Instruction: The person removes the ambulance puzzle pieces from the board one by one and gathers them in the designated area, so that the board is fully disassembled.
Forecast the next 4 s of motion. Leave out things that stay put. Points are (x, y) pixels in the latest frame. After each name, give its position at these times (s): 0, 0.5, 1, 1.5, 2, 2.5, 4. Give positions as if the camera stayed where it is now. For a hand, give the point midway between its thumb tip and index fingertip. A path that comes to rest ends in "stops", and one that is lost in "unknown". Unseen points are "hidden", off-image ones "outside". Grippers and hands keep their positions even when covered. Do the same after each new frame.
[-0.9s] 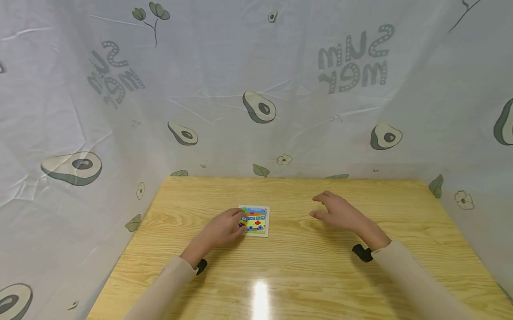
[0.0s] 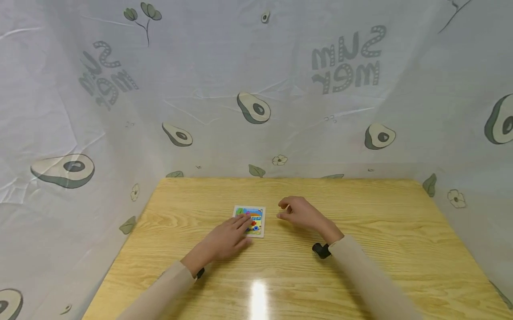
right hand: (283, 211) (271, 212) (265, 212) (263, 215) (262, 216) (263, 216) (263, 211)

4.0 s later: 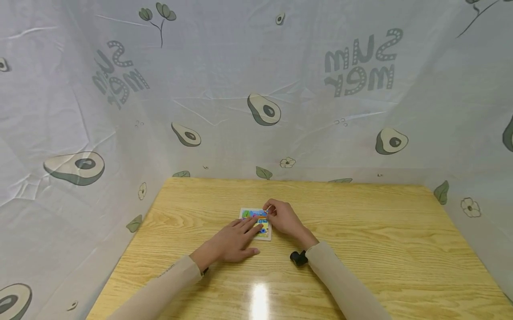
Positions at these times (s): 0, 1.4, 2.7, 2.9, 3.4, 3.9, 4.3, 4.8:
blue and orange puzzle piece: (265, 212) (329, 203) (357, 217) stops
right hand: (270, 213) (336, 200) (365, 214) stops

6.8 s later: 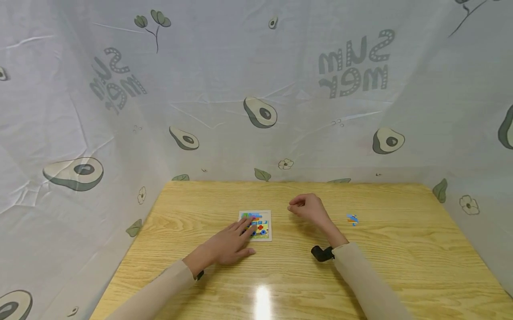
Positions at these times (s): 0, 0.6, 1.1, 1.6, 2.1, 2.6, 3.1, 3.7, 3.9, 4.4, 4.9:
right hand: (294, 206) (274, 215) (265, 217) (263, 220) (264, 220) (264, 220) (264, 220) (263, 219) (263, 219) (265, 218) (269, 216)

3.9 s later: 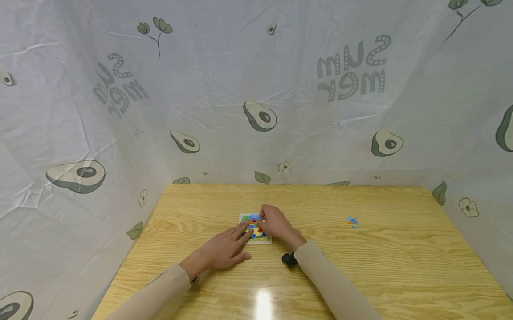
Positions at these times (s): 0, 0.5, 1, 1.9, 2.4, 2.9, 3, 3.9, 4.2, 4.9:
blue puzzle piece with red siren: (255, 218) (255, 218) (259, 217) (290, 215) (313, 215) (326, 217) (328, 218) stops
right hand: (263, 221) (264, 220) (269, 218) (300, 214) (323, 215) (337, 218) stops

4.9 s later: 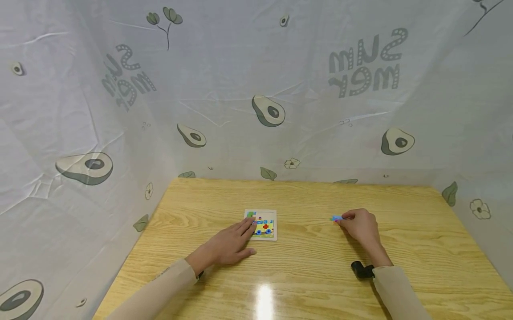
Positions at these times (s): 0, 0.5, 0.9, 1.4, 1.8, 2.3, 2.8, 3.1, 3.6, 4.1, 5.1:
right hand: (345, 220) (346, 219) (339, 213) (318, 211) (301, 211) (279, 214) (265, 217) (262, 221) stops

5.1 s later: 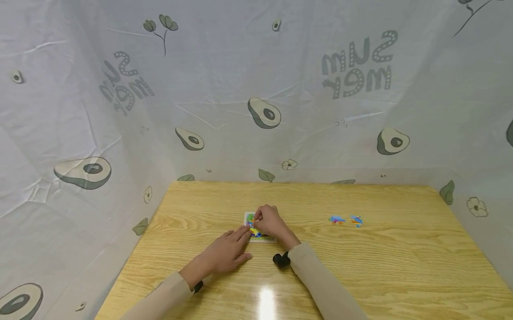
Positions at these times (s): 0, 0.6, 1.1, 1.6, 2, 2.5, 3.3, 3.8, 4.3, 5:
puzzle piece with green tree: (251, 218) (251, 218) (257, 213) (270, 211) (284, 213) (306, 216) (316, 218) stops
right hand: (260, 223) (259, 219) (263, 211) (277, 209) (292, 210) (313, 214) (324, 216) (325, 216) (320, 219) (320, 218)

